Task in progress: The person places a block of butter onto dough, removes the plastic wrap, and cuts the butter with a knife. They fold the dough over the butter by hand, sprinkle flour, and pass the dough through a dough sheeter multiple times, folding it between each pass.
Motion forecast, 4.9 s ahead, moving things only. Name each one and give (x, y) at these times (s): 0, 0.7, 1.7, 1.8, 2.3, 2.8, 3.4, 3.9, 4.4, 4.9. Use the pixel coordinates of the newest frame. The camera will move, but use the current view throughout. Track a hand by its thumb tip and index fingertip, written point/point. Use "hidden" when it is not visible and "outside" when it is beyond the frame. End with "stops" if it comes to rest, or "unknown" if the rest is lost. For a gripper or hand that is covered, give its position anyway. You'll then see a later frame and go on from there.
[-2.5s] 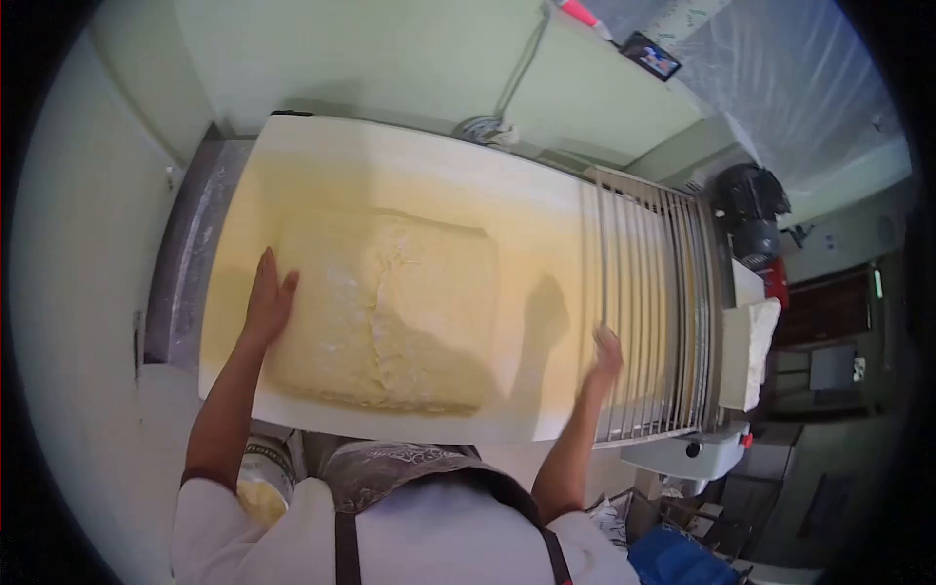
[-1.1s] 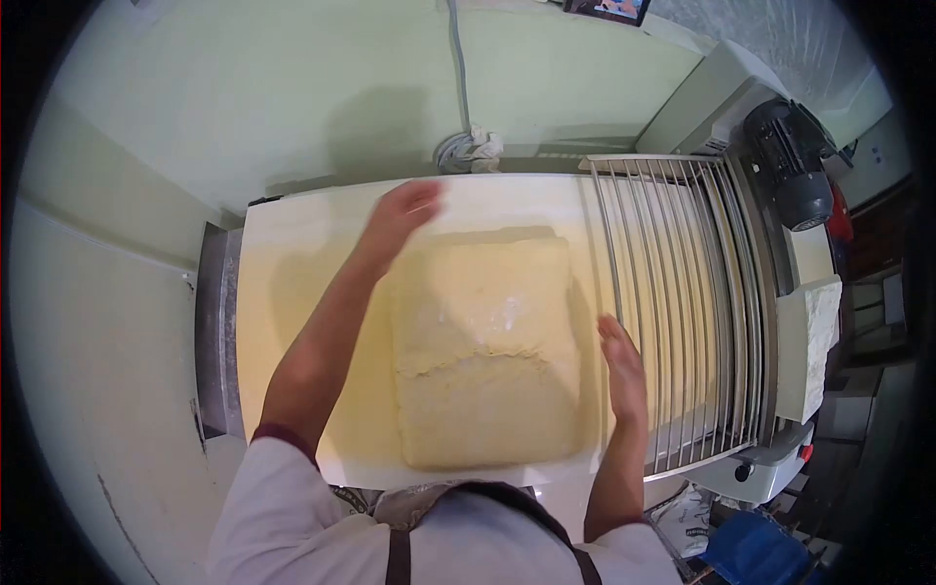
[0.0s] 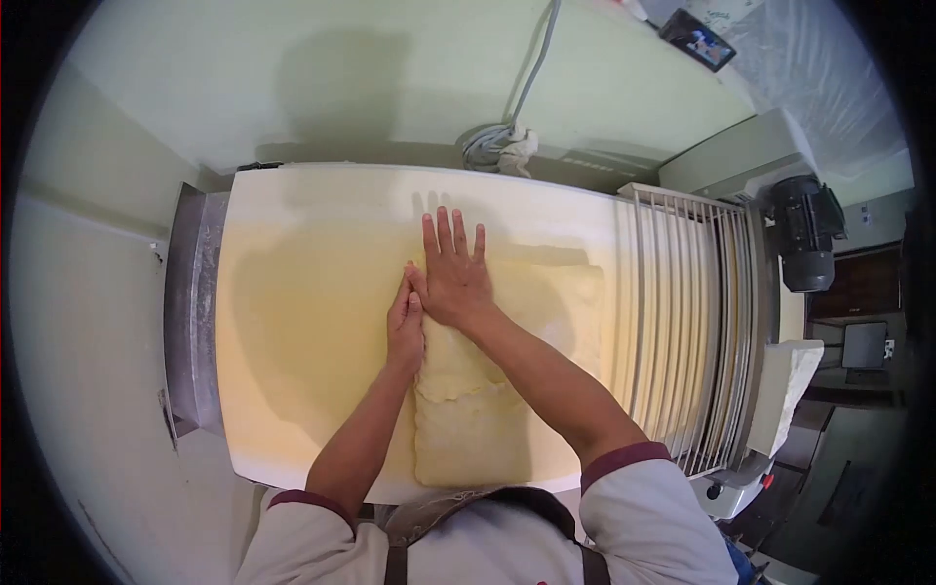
pale yellow dough slab: (500, 374) (500, 372) (496, 357) (496, 360) (501, 358) (505, 359) (510, 353) (497, 355) (488, 357) (484, 352)
left hand: (418, 294)/(410, 268) (446, 304)/(414, 261) (444, 452)/(429, 442) (457, 457)/(441, 444) (463, 477)/(441, 443) (455, 483)/(435, 446) (434, 482)/(435, 471) (496, 373)/(493, 329) (535, 367)/(535, 326) (597, 375)/(602, 333)

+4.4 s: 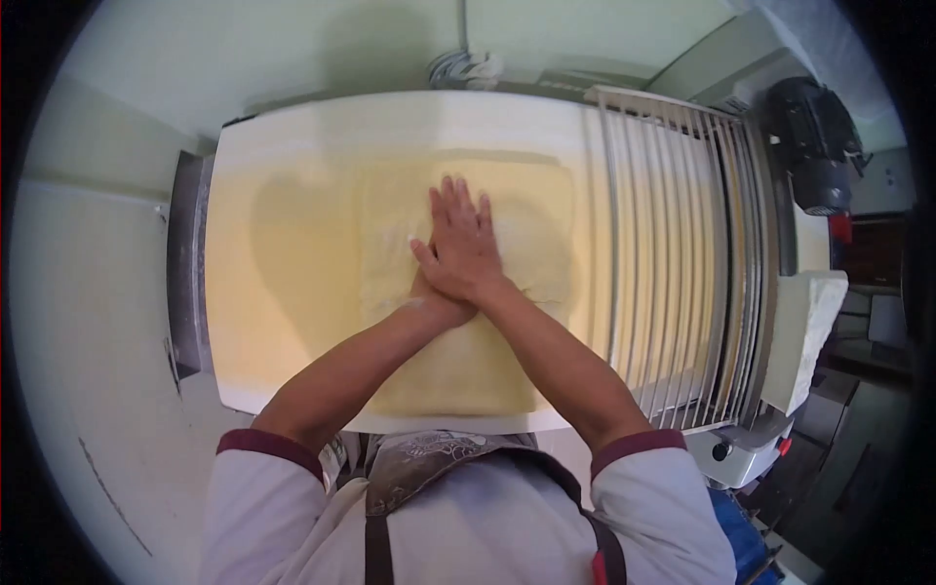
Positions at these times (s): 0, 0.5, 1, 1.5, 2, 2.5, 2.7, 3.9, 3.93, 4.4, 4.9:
pale yellow dough slab: (465, 282) (455, 274) (447, 276) (470, 267) (472, 257) (437, 238) (410, 247) (411, 203) stops
gray sheeter adjustment lever: hidden hidden hidden hidden hidden hidden hidden (708, 462) (708, 460) (723, 478) (727, 481)
left hand: (487, 275)/(482, 229) (556, 284)/(557, 233) (559, 343)/(559, 295) (504, 324)/(490, 273) (430, 290)/(400, 241) (426, 318)/(388, 284) (501, 351)/(483, 327) (716, 465)/(708, 463) (716, 463)/(709, 461) (729, 477)/(727, 469) (732, 480)/(731, 471)
right hand: (418, 247)/(443, 192) (493, 246)/(519, 196) (509, 313)/(528, 262) (430, 300)/(448, 243) (459, 348)/(485, 291) (783, 467)/(802, 450) (818, 424)/(825, 412) (792, 410)/(783, 413) (792, 410)/(783, 413) (787, 449)/(792, 448) (780, 468)/(784, 469)

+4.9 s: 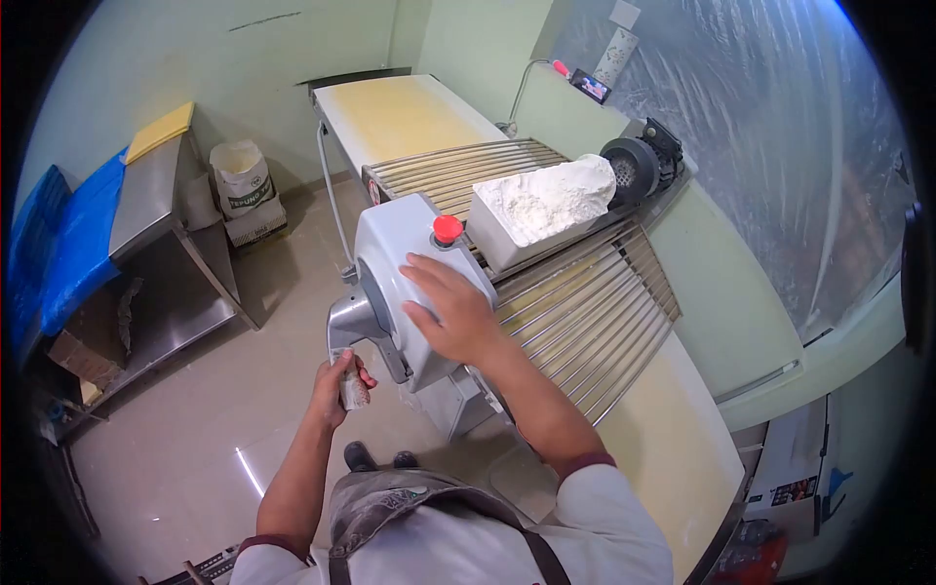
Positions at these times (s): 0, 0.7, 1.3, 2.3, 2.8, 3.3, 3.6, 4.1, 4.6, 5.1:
left hand: (347, 348)/(359, 366) (354, 348)/(360, 368) (353, 351)/(359, 359) (352, 335)/(353, 349) (359, 349)/(356, 354) (352, 344)/(353, 340) (356, 334)/(352, 338) (355, 334)/(351, 339) (359, 346)/(358, 351) (356, 344)/(349, 342)
right hand: (416, 304)/(421, 259) (366, 213)/(390, 211) (351, 200)/(377, 199) (499, 309)/(493, 298) (515, 302)/(498, 294) (428, 295)/(433, 265) (430, 291)/(433, 259) (382, 252)/(383, 217) (360, 212)/(386, 208) (355, 208)/(387, 210)

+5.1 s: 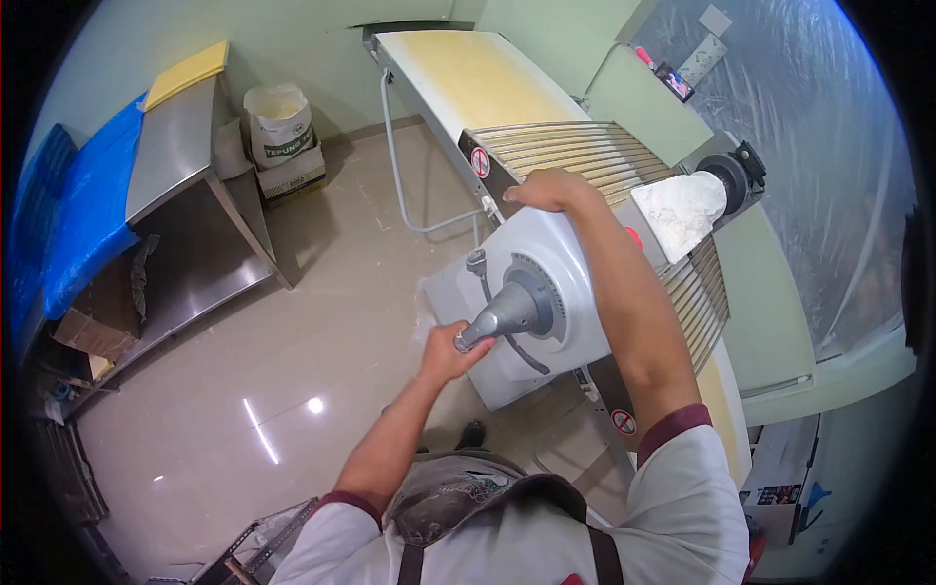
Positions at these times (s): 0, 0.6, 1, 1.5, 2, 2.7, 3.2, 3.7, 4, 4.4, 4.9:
pale yellow dough slab: (705, 366) (705, 366) (672, 356) (695, 332) (781, 410) stops
gray sheeter adjustment lever: (490, 319) (495, 317) (474, 310) (510, 318) (503, 318) (490, 320) (493, 317) (486, 319) (495, 316) (498, 333) (498, 333)
left hand: (492, 345)/(478, 340) (487, 338)/(471, 331) (455, 315)/(438, 306) (491, 324)/(468, 317) (500, 333)/(471, 320) (495, 343)/(478, 338) (490, 338)/(474, 329) (484, 339)/(469, 331) (471, 334)/(452, 304) (587, 190)/(570, 173) (502, 161)/(501, 154)
right hand: (508, 196)/(531, 199) (645, 352)/(663, 313) (667, 428)/(675, 423) (633, 410)/(643, 383) (665, 374)/(677, 357) (659, 316)/(641, 310) (676, 298)/(672, 287) (685, 197)/(691, 182) (674, 172)/(677, 177) (725, 417)/(724, 414) (710, 488)/(709, 483)

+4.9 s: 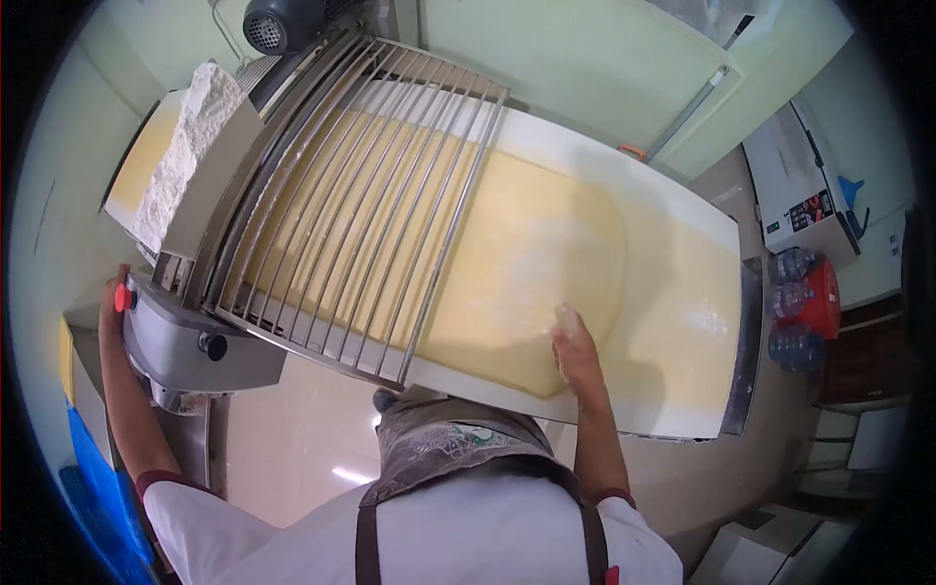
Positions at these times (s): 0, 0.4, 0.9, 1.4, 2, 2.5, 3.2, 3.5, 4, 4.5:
pale yellow dough slab: (446, 256) (446, 256) (446, 256) (446, 256) (630, 256) (592, 337) (532, 383) (488, 356) (292, 342) (138, 339)
left hand: (127, 277)/(128, 268) (126, 278)/(127, 267) (127, 281)/(127, 269) (118, 280)/(118, 281) (121, 282)/(122, 279) (125, 264)/(130, 267) (195, 398)/(194, 397) (194, 396)/(190, 397) (193, 400)/(190, 396) (168, 400)/(170, 377)
right hand: (636, 339)/(632, 329) (737, 380)/(733, 366) (637, 274)/(658, 272) (614, 234)/(631, 228) (546, 276)/(580, 248) (586, 349)/(618, 333) (506, 366)/(538, 347) (474, 361)/(496, 338) (325, 346)/(345, 312) (141, 350)/(159, 301)

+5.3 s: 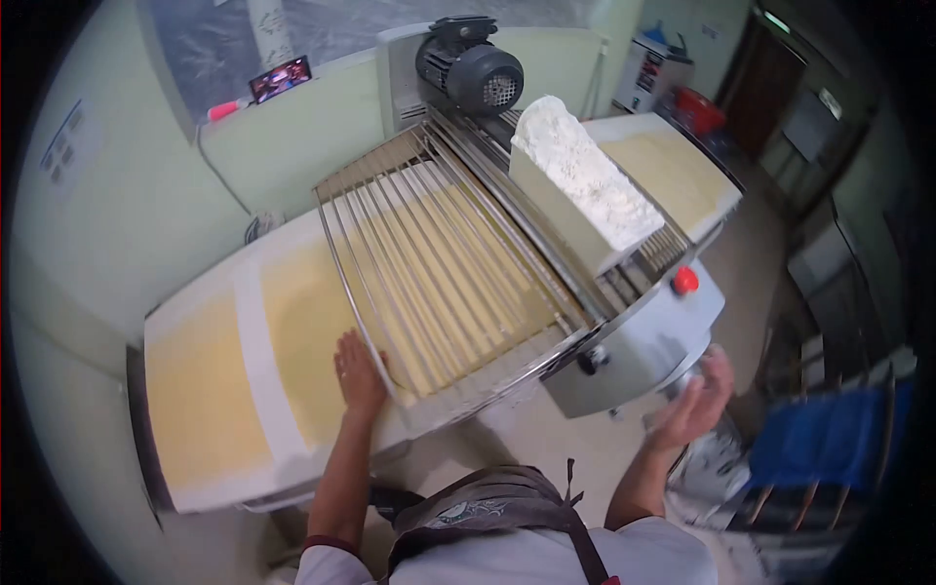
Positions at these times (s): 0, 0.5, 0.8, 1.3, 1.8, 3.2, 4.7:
pale yellow dough slab: (453, 292) (302, 311) (280, 334) (291, 341) (338, 312) (218, 391) (157, 393)
left hand: (381, 356)/(349, 332) (279, 382)/(285, 375) (210, 344)/(225, 345) (220, 226)/(221, 227) (385, 269)/(365, 233) (166, 348)/(163, 331) (158, 336)/(156, 340)
right hand: (688, 378)/(700, 358) (288, 415)/(289, 386) (255, 432)/(249, 410) (320, 387)/(313, 358) (443, 347)/(472, 315) (378, 430)/(395, 401) (174, 477)/(185, 469)

